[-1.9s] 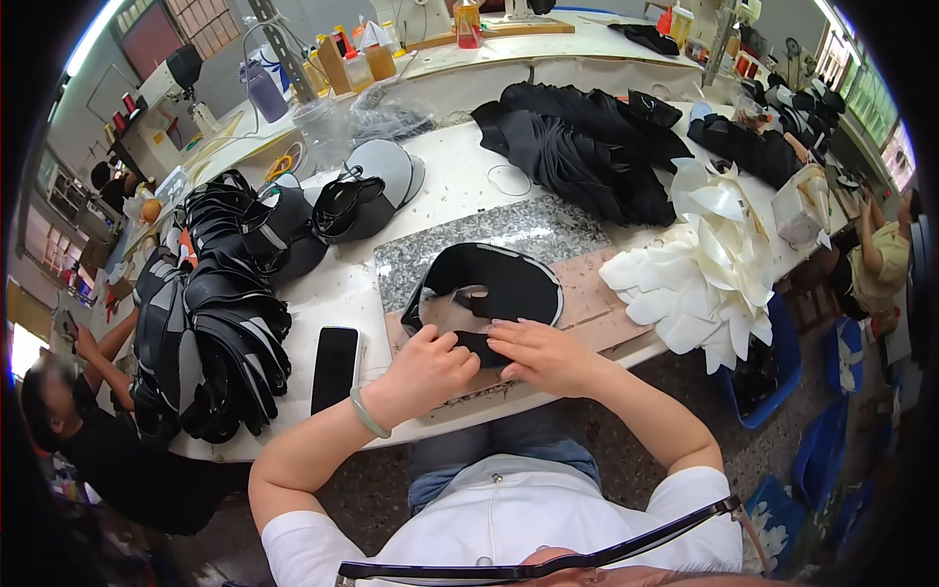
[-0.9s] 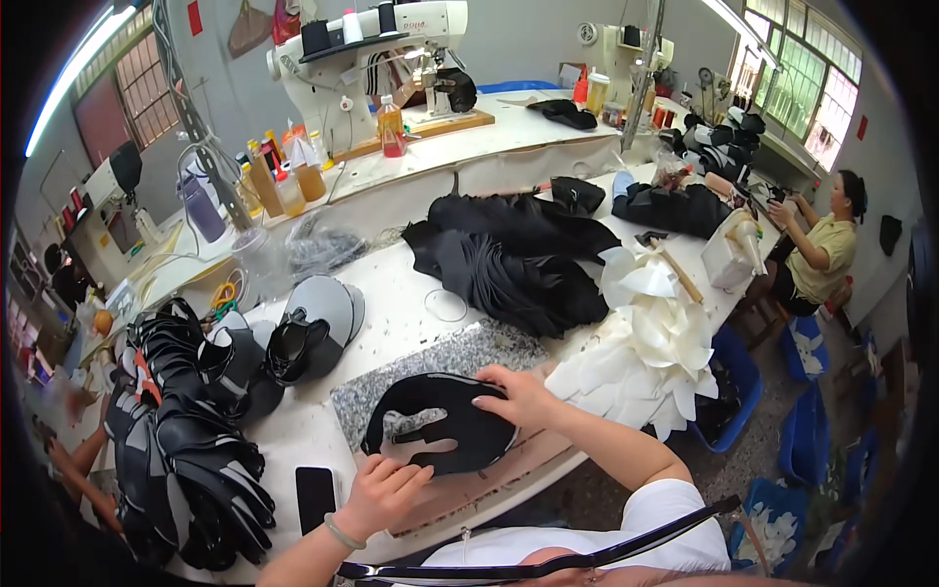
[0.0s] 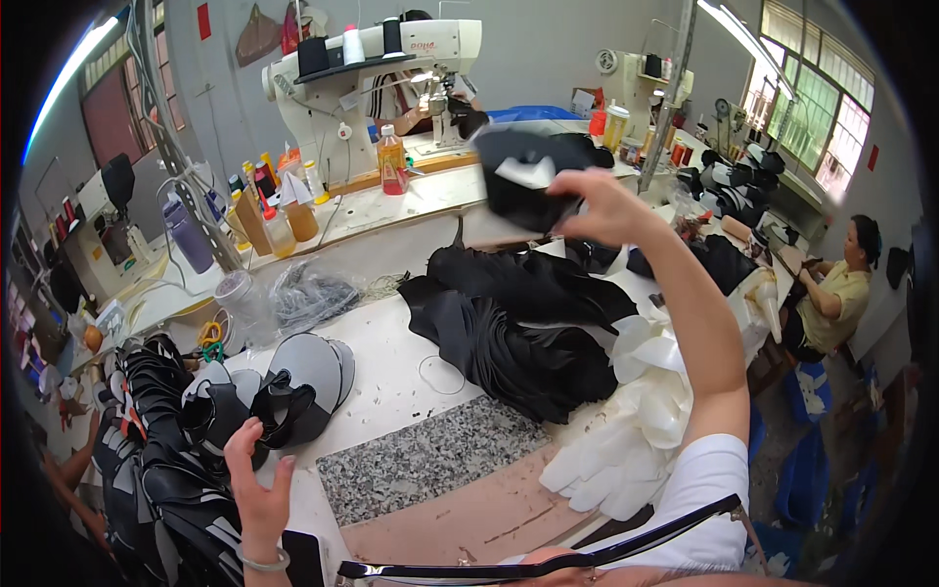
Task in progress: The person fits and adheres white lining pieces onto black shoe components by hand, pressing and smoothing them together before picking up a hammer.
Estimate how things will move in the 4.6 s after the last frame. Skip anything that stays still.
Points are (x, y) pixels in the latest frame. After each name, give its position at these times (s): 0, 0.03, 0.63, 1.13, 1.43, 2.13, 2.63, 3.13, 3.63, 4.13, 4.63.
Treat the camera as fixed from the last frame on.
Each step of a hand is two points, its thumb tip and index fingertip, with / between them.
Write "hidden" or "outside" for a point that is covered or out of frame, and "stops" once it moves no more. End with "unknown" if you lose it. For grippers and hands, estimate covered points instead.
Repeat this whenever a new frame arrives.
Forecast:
black lined shoe upper: (531, 176) (547, 150) (599, 229) (525, 149) (508, 171) stops
grey and black shoe upper: (301, 386) (301, 386) (301, 386) (301, 386) (292, 393) (292, 389) (436, 508) stops
white toe lining piece: hidden hidden hidden hidden hidden hidden hidden (637, 404) (626, 354) (547, 416) (436, 414)
bunch of curled white lining pieces: (663, 404) (663, 404) (663, 404) (663, 404) (663, 404) (663, 404) (663, 404) (678, 410) (677, 438) (665, 434) (665, 434)
left hand: (293, 469)/(262, 433) (286, 469)/(261, 436) (280, 484)/(258, 452) (279, 457)/(266, 436) (270, 443)/(264, 434) (370, 471)/(362, 459) (445, 582)/(437, 568) (635, 414)/(626, 384) (623, 337)/(625, 348) (559, 416)/(556, 403) (403, 397)/(428, 408)
right hand: (553, 254)/(537, 220) (569, 222)/(556, 196) (576, 259)/(588, 252) (518, 139)/(540, 116) (477, 339)/(451, 303) (666, 432)/(673, 418) (640, 426)/(659, 384) (641, 420)/(645, 411) (685, 458)/(688, 456) (602, 434)/(619, 403) (476, 427)/(477, 422)

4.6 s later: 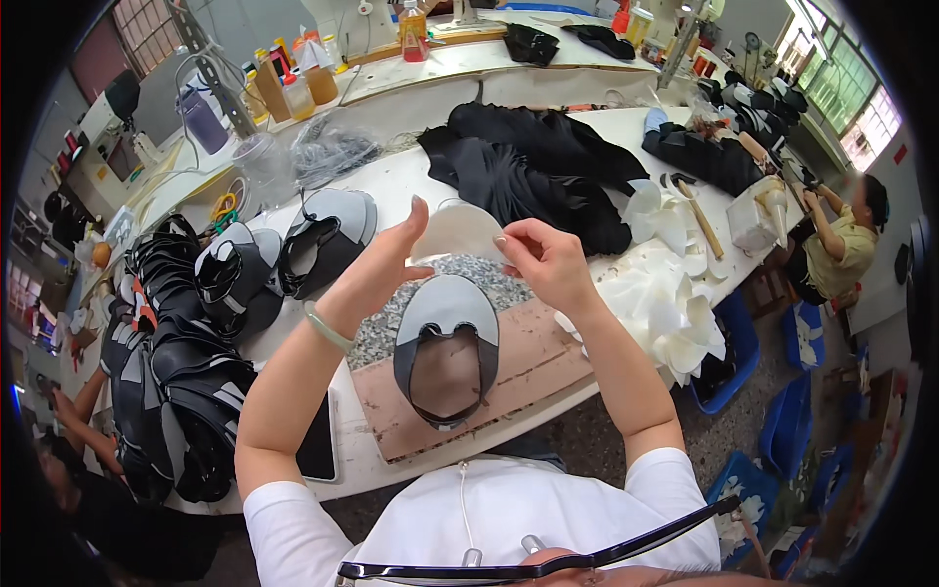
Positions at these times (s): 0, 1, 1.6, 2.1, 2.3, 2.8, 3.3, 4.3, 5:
grey and black shoe upper: (446, 349) (446, 349) (443, 346) (442, 351) (446, 353) (416, 336) stops
white toe lining piece: (459, 232) (449, 311) (449, 307) (444, 308) (451, 309) (405, 292) (411, 293) stops
long white heel lining piece: hidden hidden hidden hidden hidden hidden hidden (622, 347) (657, 330)
bunch of curled white lining pieces: (668, 311) (668, 311) (668, 311) (668, 311) (676, 313) (686, 296) (683, 221) stops
left hand: (429, 208)/(451, 229) (430, 306)/(414, 288) (416, 328)/(414, 315) (427, 313)/(414, 276) (428, 319)/(417, 286) (377, 308)/(372, 294) (443, 415)/(441, 385) (602, 395)/(616, 361) (630, 358)/(634, 341)
right hand: (499, 246)/(499, 244) (474, 308)/(484, 318) (475, 317)/(482, 305) (618, 337)/(635, 302) (665, 351)/(690, 311) (719, 290)/(722, 274) (692, 238)/(707, 219) (636, 350)/(640, 351) (712, 299)/(703, 288)

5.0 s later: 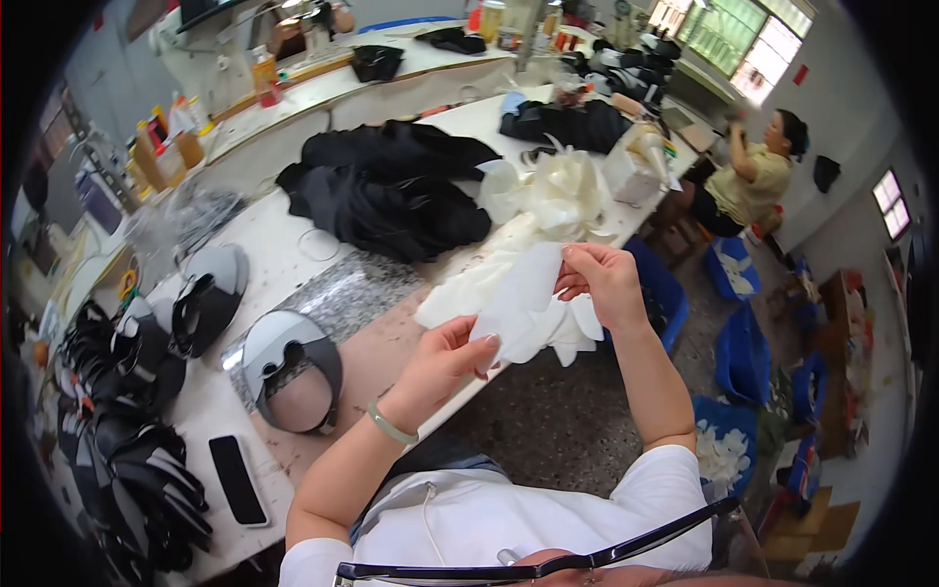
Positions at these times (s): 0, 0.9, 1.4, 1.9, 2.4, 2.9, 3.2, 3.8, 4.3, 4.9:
grey and black shoe upper: (292, 368) (291, 346) (296, 340) (294, 338) (287, 361) (288, 363) (263, 368) (258, 384) (263, 384) (276, 366)
white toe lining piece: (277, 330) (263, 314) (270, 313) (267, 314) (260, 325) (264, 327) hidden hidden hidden hidden
long white heel lining piece: (518, 304) (356, 387) (354, 377) (352, 382) (333, 414) (320, 414) (298, 403) stops
left hand: (491, 339)/(498, 322) (316, 406)/(326, 383) (326, 402)/(341, 376) (332, 406)/(342, 385) (328, 436)/(334, 426) (316, 429)/(321, 423) (301, 415)/(308, 399) (304, 413)/(302, 399) (293, 408)/(294, 397) (288, 402)/(282, 392)
right hand: (572, 255)/(561, 248) (354, 384)/(346, 362) (345, 368)/(343, 353) (342, 377)/(343, 365) (332, 407)/(326, 398) (308, 407)/(304, 335) (313, 390)/(311, 326) (324, 420)/(338, 415) (318, 390)/(318, 375) (306, 402)/(313, 393)

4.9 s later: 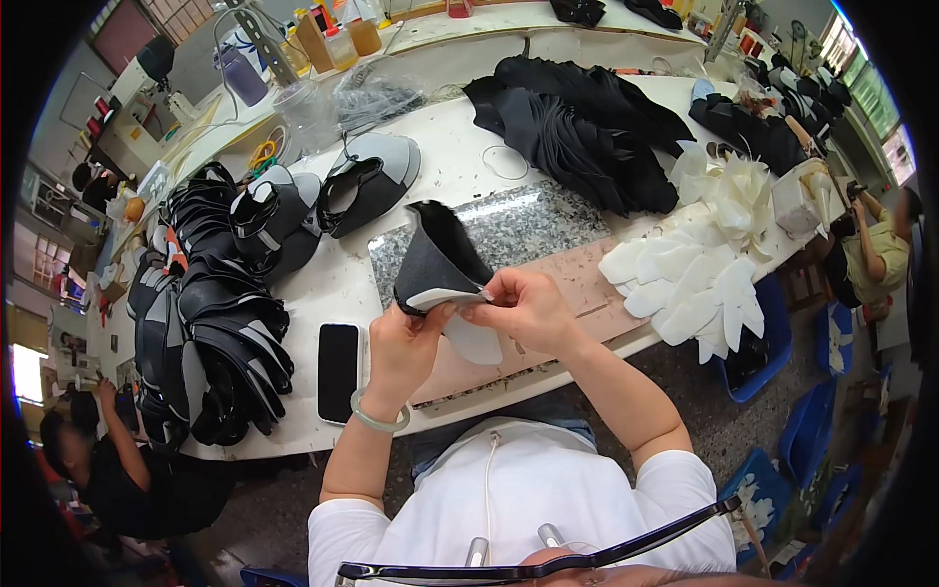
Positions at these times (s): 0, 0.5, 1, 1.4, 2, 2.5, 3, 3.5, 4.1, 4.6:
grey and black shoe upper: (437, 267) (487, 171) (498, 197) (501, 250) (514, 281) (464, 293) (455, 274) (462, 304) (471, 304) (476, 297)
white toe lining piece: hidden hidden hidden hidden (530, 350) (499, 318) (510, 287) (518, 304) (524, 304) (528, 297)
left hand: (451, 308)/(445, 296) (472, 289)/(485, 256) (464, 273)/(476, 233) (453, 265)/(476, 246) (455, 268)/(470, 265) (423, 291)/(380, 253) (385, 274)/(377, 251) (403, 325)/(383, 300) (415, 321)/(393, 293) (410, 247)/(384, 215)
right hand: (470, 314)/(480, 307) (521, 283)/(521, 277) (539, 277)/(533, 229) (535, 287)/(520, 247) (537, 201)/(532, 169) (495, 379)/(485, 334) (620, 209)/(617, 201) (588, 147)/(592, 150) (598, 157)/(593, 154) (601, 150)/(596, 153)

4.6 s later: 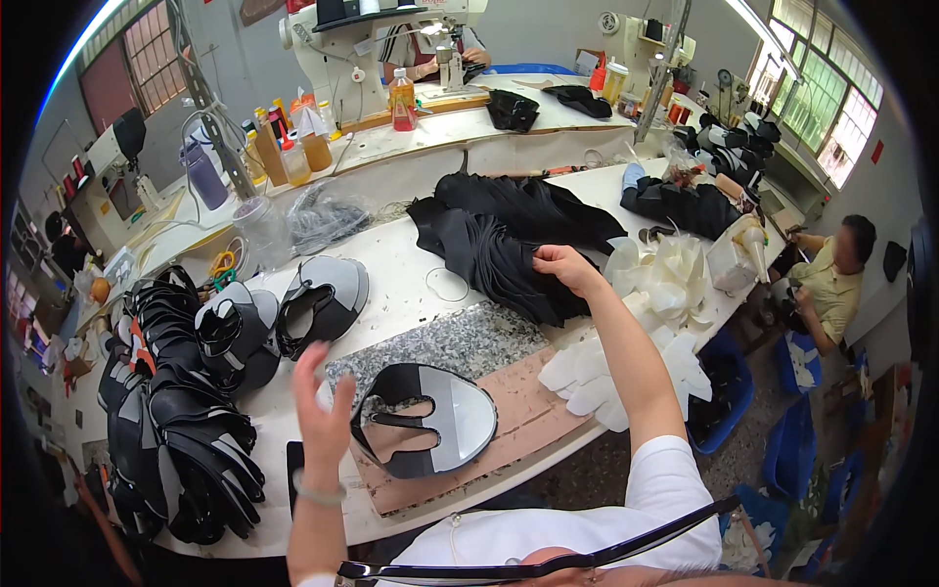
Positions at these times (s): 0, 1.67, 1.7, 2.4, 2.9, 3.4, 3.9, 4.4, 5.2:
black fabric lining piece: hidden (358, 150) (349, 144) (549, 281) (596, 250) (530, 270) (514, 324) (495, 339) (455, 376)
stack of black fabric pieces: (496, 261) (462, 231) (459, 230) (464, 246) (470, 246) (455, 241) stops
left hand: (360, 379)/(335, 348) (336, 150)/(329, 146) (335, 144)/(328, 137) (534, 215)/(543, 213) (455, 205)/(442, 188) (514, 252)/(516, 245) (456, 261)/(483, 256) (441, 287)/(469, 287) (437, 336)/(446, 321)
right hand: (532, 262)/(528, 265) (441, 257)/(467, 233) (440, 255)/(467, 230) (568, 257)/(574, 247) (612, 232)/(610, 224) (556, 247)/(555, 241) (513, 308)/(522, 277) (501, 311)/(507, 299) (464, 335)/(468, 301)

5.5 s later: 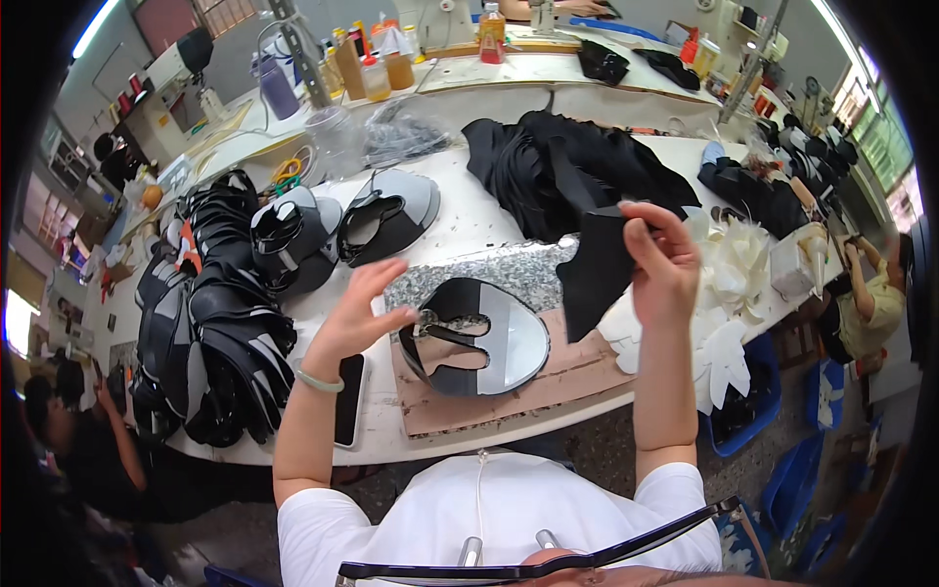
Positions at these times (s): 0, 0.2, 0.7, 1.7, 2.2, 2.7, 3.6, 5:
grey and black shoe upper: (474, 336) (477, 339) (512, 360) (522, 308) (509, 304) (532, 309) (552, 311) (537, 319)
white toe lining piece: (527, 339) (528, 341) (551, 348) hidden hidden hidden hidden hidden
black fabric lining piece: (597, 271) (600, 261) (607, 222) (524, 312) (514, 307) (529, 319) (555, 313) (540, 314)
left hand: (412, 321)/(408, 274) (424, 367)/(412, 318) (454, 364)/(486, 354) (487, 329)/(492, 326) (480, 337)/(494, 329) (502, 327)/(518, 317) (527, 340)/(541, 346) (518, 372)/(525, 342)
right hand: (626, 230)/(624, 209) (626, 230)/(623, 211) (602, 219)/(601, 215) (530, 391)/(529, 327) (520, 382)/(522, 332) (522, 376)/(527, 325) (553, 364)/(559, 321) (544, 377)/(545, 336)

